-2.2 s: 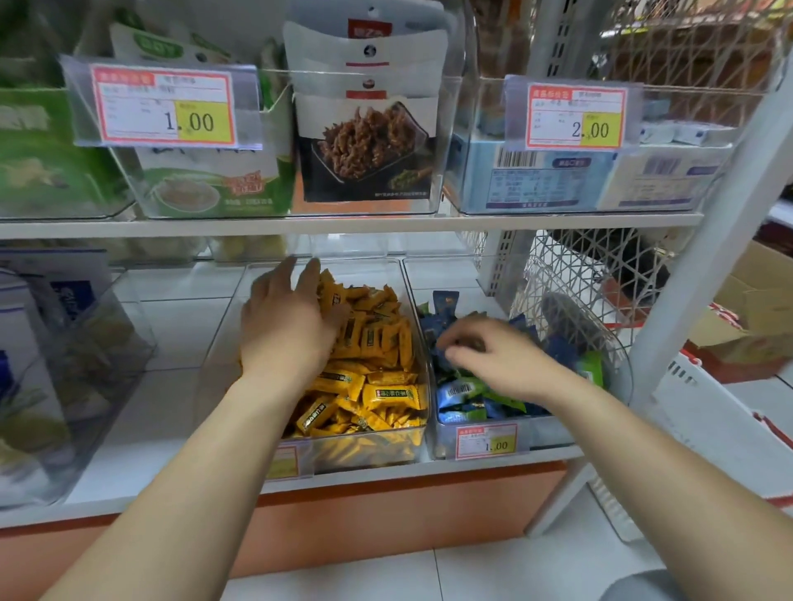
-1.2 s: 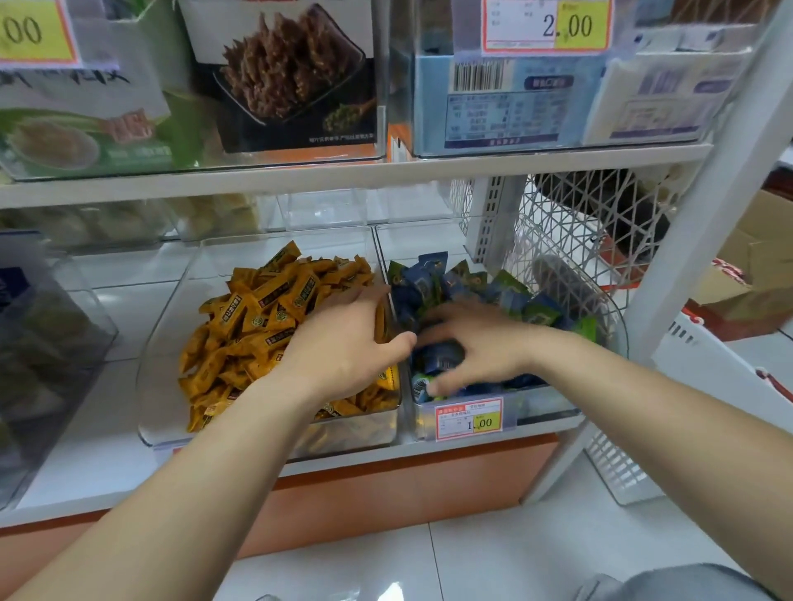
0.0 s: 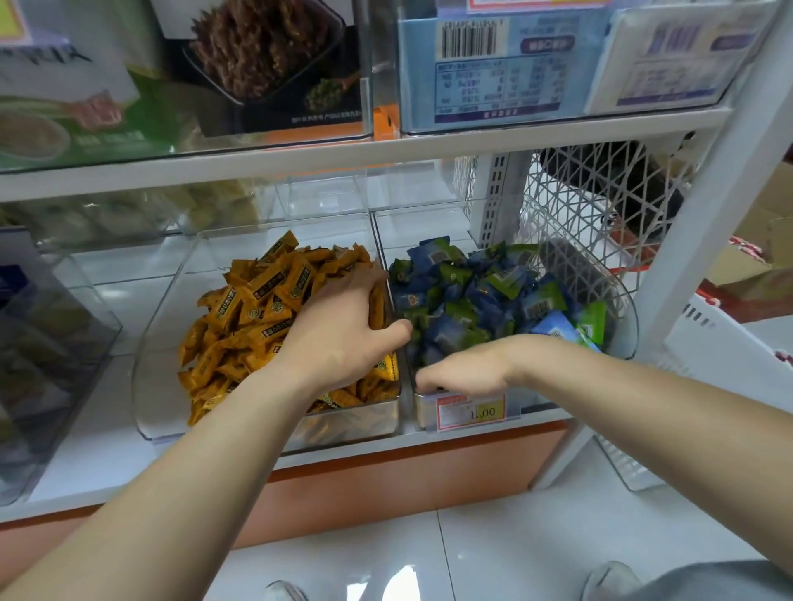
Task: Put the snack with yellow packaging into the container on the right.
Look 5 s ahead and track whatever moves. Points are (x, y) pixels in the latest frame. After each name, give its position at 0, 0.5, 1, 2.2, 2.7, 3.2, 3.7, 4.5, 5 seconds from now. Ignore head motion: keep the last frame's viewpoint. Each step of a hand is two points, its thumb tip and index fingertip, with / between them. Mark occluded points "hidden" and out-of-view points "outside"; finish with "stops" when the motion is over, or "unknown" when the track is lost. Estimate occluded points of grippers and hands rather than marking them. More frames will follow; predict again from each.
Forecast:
yellow snack packet: hidden (429, 372) (445, 340) (192, 316) stops
yellow snack packet: hidden hidden hidden hidden hidden hidden (433, 290) (430, 277) (400, 266)
yellow snack packet: hidden hidden hidden hidden hidden hidden hidden (454, 316) (433, 320)
bunch of blue and green snack packets: (486, 304) (486, 304) (486, 304) (486, 311) (488, 307) (485, 308) (488, 321) stops
left hand: (412, 321)/(390, 270) (411, 320)/(387, 270) (444, 283)/(438, 253) (423, 318)/(397, 265) (422, 316)/(398, 264) (423, 316)/(398, 264) (448, 299)/(428, 235) (439, 281)/(416, 269) (406, 272)/(400, 250)
right hand: (413, 383)/(429, 405) (416, 387)/(424, 399) (412, 335)/(405, 313) (475, 342)/(494, 344) (458, 389)/(449, 346) (447, 353)/(456, 332) (438, 303)/(431, 282) (488, 277)/(480, 264) (448, 324)/(440, 294)

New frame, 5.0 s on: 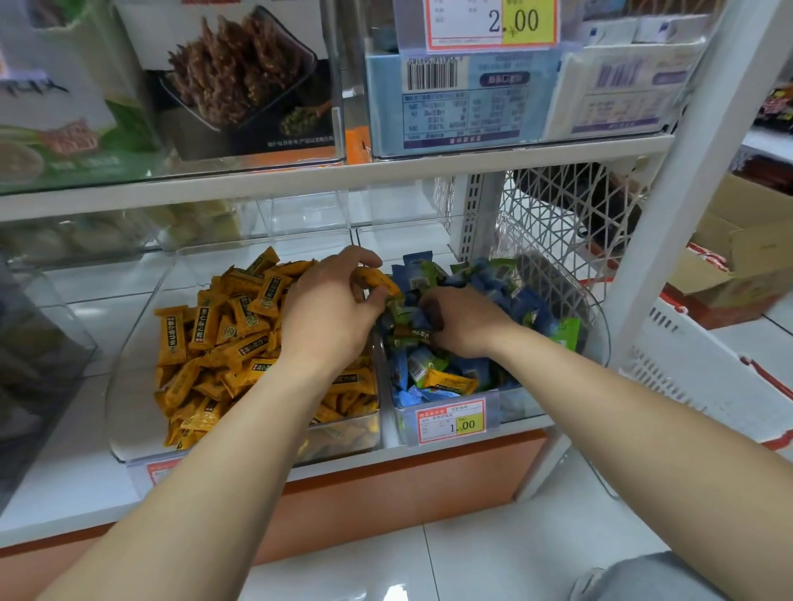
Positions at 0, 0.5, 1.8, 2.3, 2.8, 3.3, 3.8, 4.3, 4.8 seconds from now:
yellow snack packet: (378, 281) (407, 269) hidden hidden hidden hidden hidden hidden hidden
yellow snack packet: (413, 333) (427, 287) hidden hidden hidden hidden hidden hidden hidden
yellow snack packet: (449, 382) (449, 382) (303, 306) hidden hidden hidden hidden hidden hidden
bunch of blue and green snack packets: (468, 335) (468, 335) (468, 335) (468, 335) (470, 315) (455, 332) (462, 316) (465, 314) (458, 329)
left hand: (384, 287)/(378, 266) (421, 262)/(406, 264) (272, 336)/(269, 286) (307, 310)/(300, 273) (399, 328)/(371, 276) (394, 332)/(372, 277) stops
right hand: (427, 336)/(419, 307) (428, 277)/(437, 267) (312, 277)/(314, 268) (338, 265)/(341, 270) (405, 401)/(399, 359) (458, 305)/(448, 281) (388, 375)/(387, 361) (412, 417)/(390, 373) (448, 282)/(461, 258)

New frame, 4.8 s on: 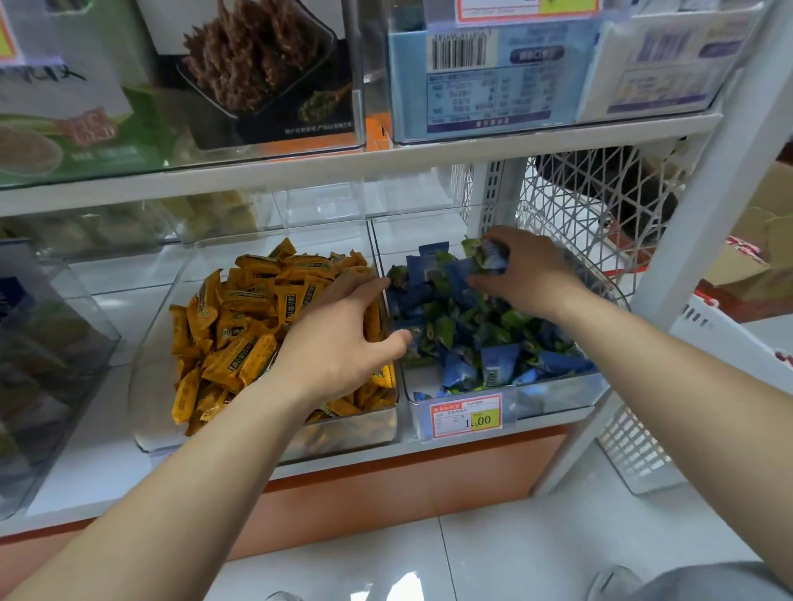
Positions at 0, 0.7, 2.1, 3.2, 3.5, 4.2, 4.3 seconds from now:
bunch of blue and green snack packets: (477, 322) (479, 319) (482, 322) (514, 326) (498, 314) (476, 307) (474, 304)
left hand: (412, 327)/(391, 269) (415, 324)/(392, 278) (459, 277)/(425, 305) (551, 306)/(558, 299) (592, 370)/(575, 356) (577, 372)/(543, 362) (575, 380)/(543, 361)
right hand: (467, 273)/(481, 249) (465, 322)/(487, 271) (481, 264)/(469, 287) (548, 293)/(540, 283) (606, 377)/(581, 352) (668, 371)/(685, 331) (652, 364)/(663, 324)

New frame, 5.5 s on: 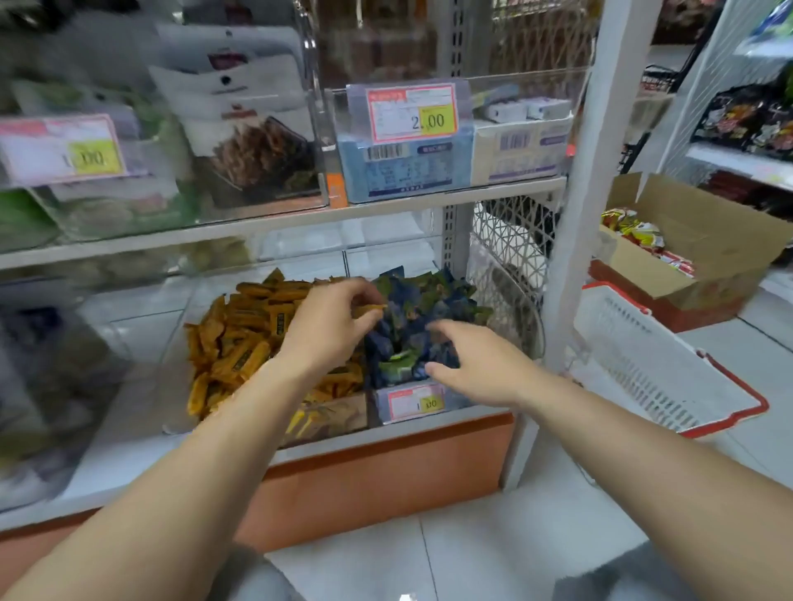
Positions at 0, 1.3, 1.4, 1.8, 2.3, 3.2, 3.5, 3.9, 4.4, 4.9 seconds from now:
yellow snack packet: hidden hidden hidden hidden hidden hidden hidden hidden (406, 310) (382, 307)
left hand: (381, 310)/(382, 302) (366, 337)/(358, 295) (366, 338)/(357, 295) (368, 338)/(361, 298) (369, 337)/(361, 297) (368, 336)/(363, 296) (371, 336)/(362, 294) (371, 335)/(361, 290) (372, 335)/(360, 293) (393, 307)/(387, 285)
right hand: (423, 362)/(424, 318) (378, 394)/(380, 397) (398, 394)/(391, 384) (426, 354)/(415, 341) (378, 350)/(371, 315) (411, 324)/(452, 320) (403, 317)/(410, 315) (398, 330)/(411, 329) (417, 305)/(401, 294) (400, 304)/(396, 286)

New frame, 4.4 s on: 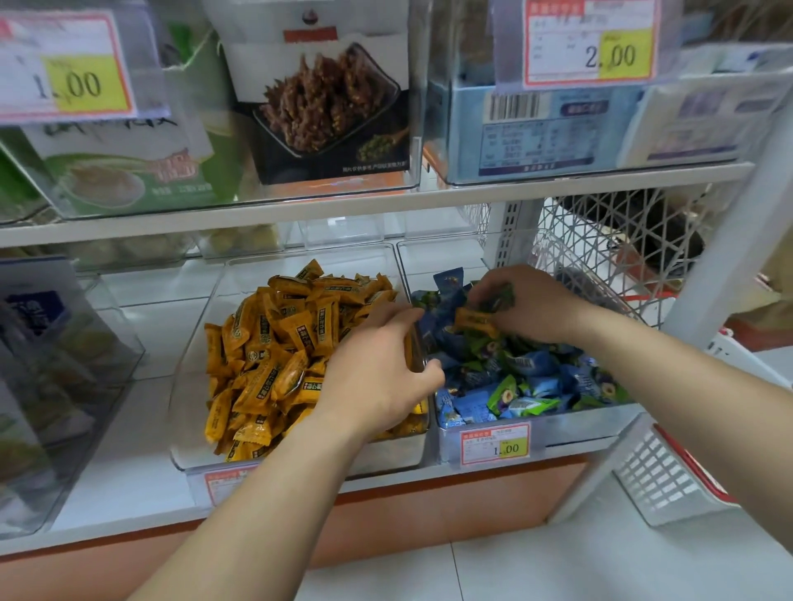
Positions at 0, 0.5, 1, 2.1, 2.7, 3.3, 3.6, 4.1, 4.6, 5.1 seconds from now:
yellow snack packet: (476, 323) (464, 324) (359, 311) hidden hidden hidden hidden hidden hidden hidden
bunch of blue and green snack packets: (511, 359) (523, 373) (506, 357) (528, 353) (513, 363) (512, 351) (520, 342) (531, 345) (530, 355) (523, 355)
left hand: (442, 357)/(425, 300) (482, 328)/(470, 296) (451, 342)/(425, 293) (461, 324)/(450, 300) (493, 307)/(425, 296) (491, 263)/(497, 288) (481, 242)/(510, 278) (486, 238)/(507, 274) (541, 360)/(531, 332) (525, 357)/(511, 363)
right hand: (487, 317)/(470, 303) (484, 321)/(481, 297) (487, 305)/(501, 268) (461, 373)/(449, 361) (497, 307)/(509, 298) (510, 268)/(496, 285) (524, 244)/(508, 260) (553, 238)/(541, 257) (545, 330)/(511, 330) (537, 349)/(498, 323)

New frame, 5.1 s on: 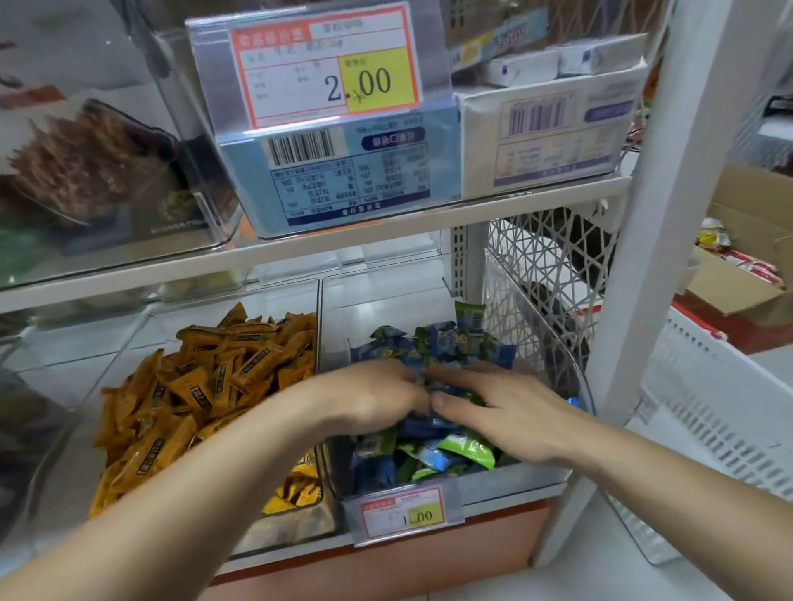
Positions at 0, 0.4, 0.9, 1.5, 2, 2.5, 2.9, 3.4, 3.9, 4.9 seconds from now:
bunch of blue and green snack packets: (434, 403) (433, 405) (423, 414) (423, 412) (448, 391) (430, 383) (431, 376) (440, 389) stops
left hand: (437, 404)/(433, 407) (470, 333)/(466, 317) (414, 374)/(429, 351) (422, 341)/(431, 328) (464, 439)/(457, 381) (406, 375)/(412, 338) (440, 394)/(415, 363) (442, 378)/(434, 320) (396, 367)/(411, 304) (429, 326)/(435, 340)
right hand: (436, 399)/(417, 363) (417, 441)/(406, 388) (424, 438)/(412, 389) (419, 411)/(416, 372) (465, 340)/(463, 338) (457, 427)/(457, 395) (437, 403)/(440, 351) (446, 376)/(434, 354) (466, 321)/(467, 279) (434, 322)/(428, 337)

